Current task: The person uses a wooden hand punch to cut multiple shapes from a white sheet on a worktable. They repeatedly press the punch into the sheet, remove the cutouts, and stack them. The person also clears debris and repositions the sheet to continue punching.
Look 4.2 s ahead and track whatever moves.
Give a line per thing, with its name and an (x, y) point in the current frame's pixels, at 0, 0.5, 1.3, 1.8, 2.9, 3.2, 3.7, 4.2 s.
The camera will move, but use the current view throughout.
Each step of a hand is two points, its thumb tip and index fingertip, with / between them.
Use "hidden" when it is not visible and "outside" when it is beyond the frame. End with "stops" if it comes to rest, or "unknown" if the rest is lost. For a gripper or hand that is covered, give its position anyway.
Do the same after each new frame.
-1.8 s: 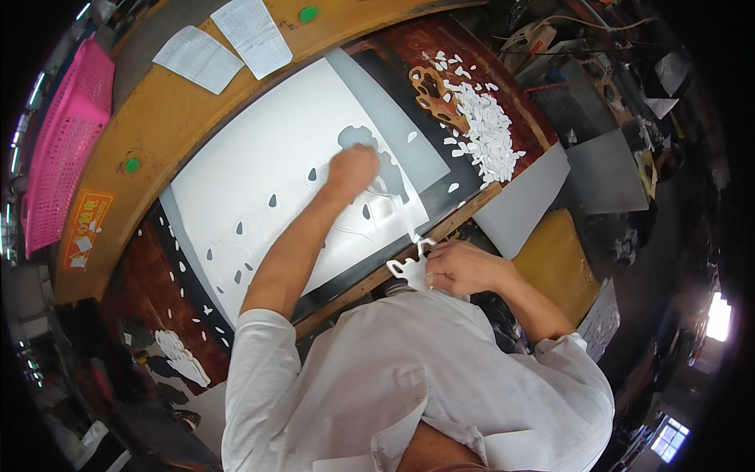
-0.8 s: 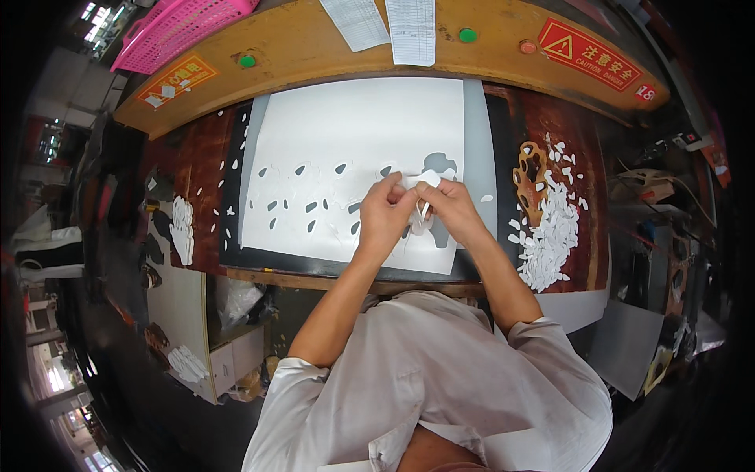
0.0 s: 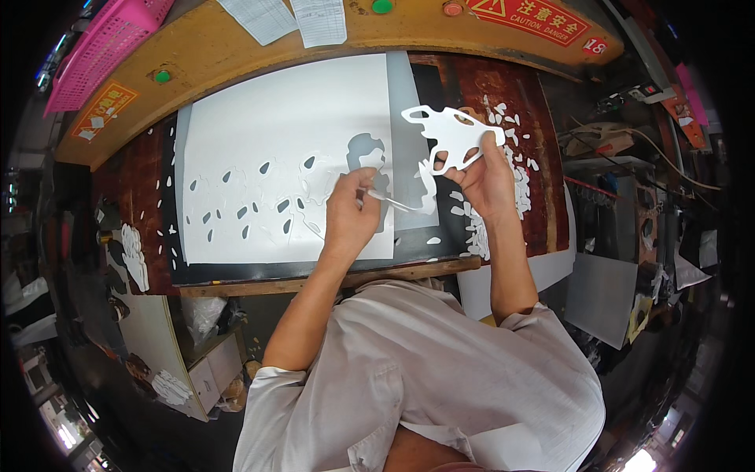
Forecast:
white perforated cutout piece: (453, 135) (382, 171) (318, 208) (258, 245) (201, 231) (191, 242) (156, 259) (138, 260)
left hand: (369, 187)/(372, 180) (340, 181)/(379, 178) (295, 209)/(294, 215) (241, 221)/(253, 232) (162, 204)/(150, 197) (181, 232)/(178, 223) (150, 283)/(169, 256) (142, 282)/(144, 279)
right hand: (488, 132)/(462, 123) (388, 214)/(373, 199) (316, 190)/(314, 193) (255, 207)/(255, 220) (199, 217)/(202, 225) (189, 221)/(192, 231) (128, 222)/(131, 229) (134, 227)/(132, 221)

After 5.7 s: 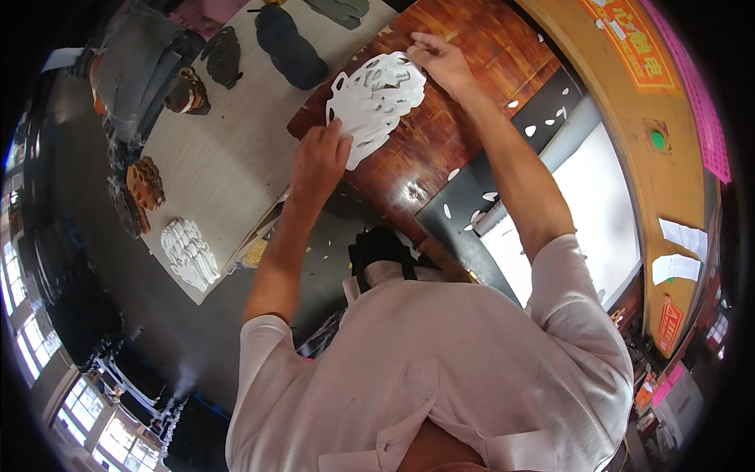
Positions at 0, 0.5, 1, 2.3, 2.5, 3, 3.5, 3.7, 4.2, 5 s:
left hand: (348, 138)/(339, 121) (352, 133)/(344, 117) (354, 140)/(348, 119) (359, 168)/(343, 131) (368, 163)/(346, 125) (413, 99)/(391, 48) (463, 139)/(448, 100) (471, 225)/(460, 222) (502, 233)/(499, 218) (497, 206)/(496, 199)
right hand: (409, 49)/(415, 39) (378, 133)/(390, 118) (383, 122)/(382, 125) (405, 113)/(405, 127) (415, 101)/(411, 112) (424, 192)/(418, 186) (520, 291)/(519, 283) (527, 275)/(532, 261) (512, 251)/(517, 224) (527, 193)/(528, 181)

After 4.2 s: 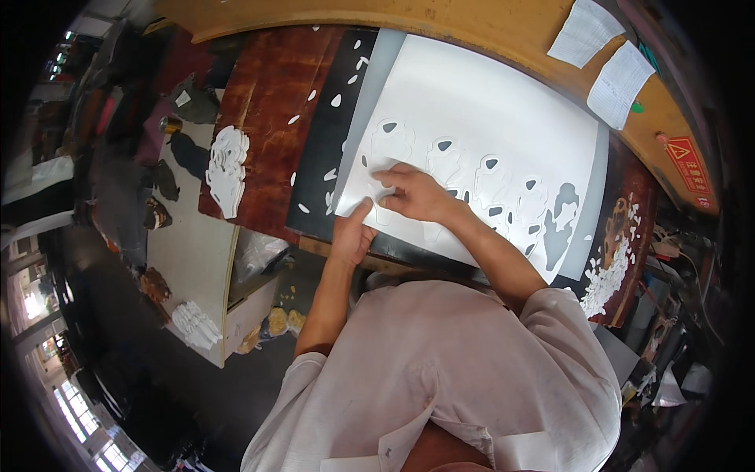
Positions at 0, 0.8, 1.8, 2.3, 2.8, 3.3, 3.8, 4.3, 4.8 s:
orange-backed metal cutting die: (615, 232) (615, 232) (615, 232) (615, 232) (615, 232) (615, 232) (615, 232) (621, 227) (631, 252)
left hand: (365, 198)/(367, 187) (341, 180)/(349, 174) (396, 198)/(401, 184) (396, 198)/(400, 186) (395, 199)/(402, 188) (389, 198)/(396, 189) (379, 195)/(384, 183) (362, 187)/(365, 176) (453, 199)/(452, 185)
right hand: (385, 208)/(375, 181) (383, 149)/(380, 139) (423, 214)/(415, 201) (424, 219)/(417, 206) (428, 213)/(419, 204) (416, 209)/(415, 202) (396, 207)/(399, 200) (597, 227)/(612, 222) (631, 260)/(632, 242)

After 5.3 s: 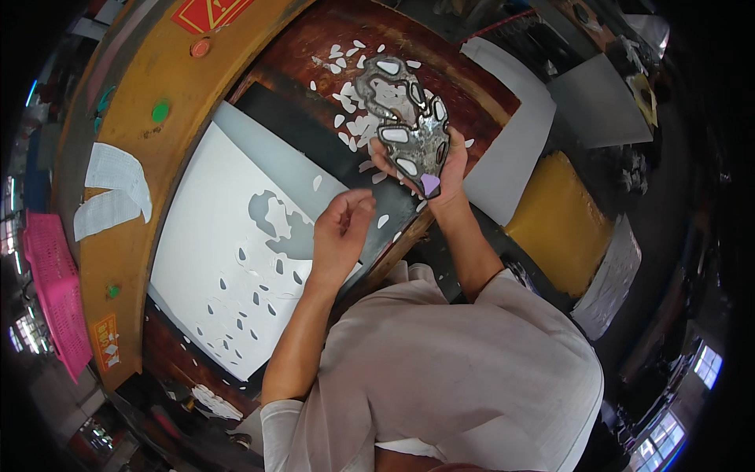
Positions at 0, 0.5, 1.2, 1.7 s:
orange-backed metal cutting die: (405, 124) (397, 144) (380, 145) (349, 158)
left hand: (363, 204)/(365, 193) (383, 189)/(380, 177) (379, 201)/(377, 192) (340, 174)/(310, 165)
right hand: (452, 122)/(397, 111) (451, 143)/(397, 128) (431, 141)/(373, 133) (399, 156)/(358, 142)

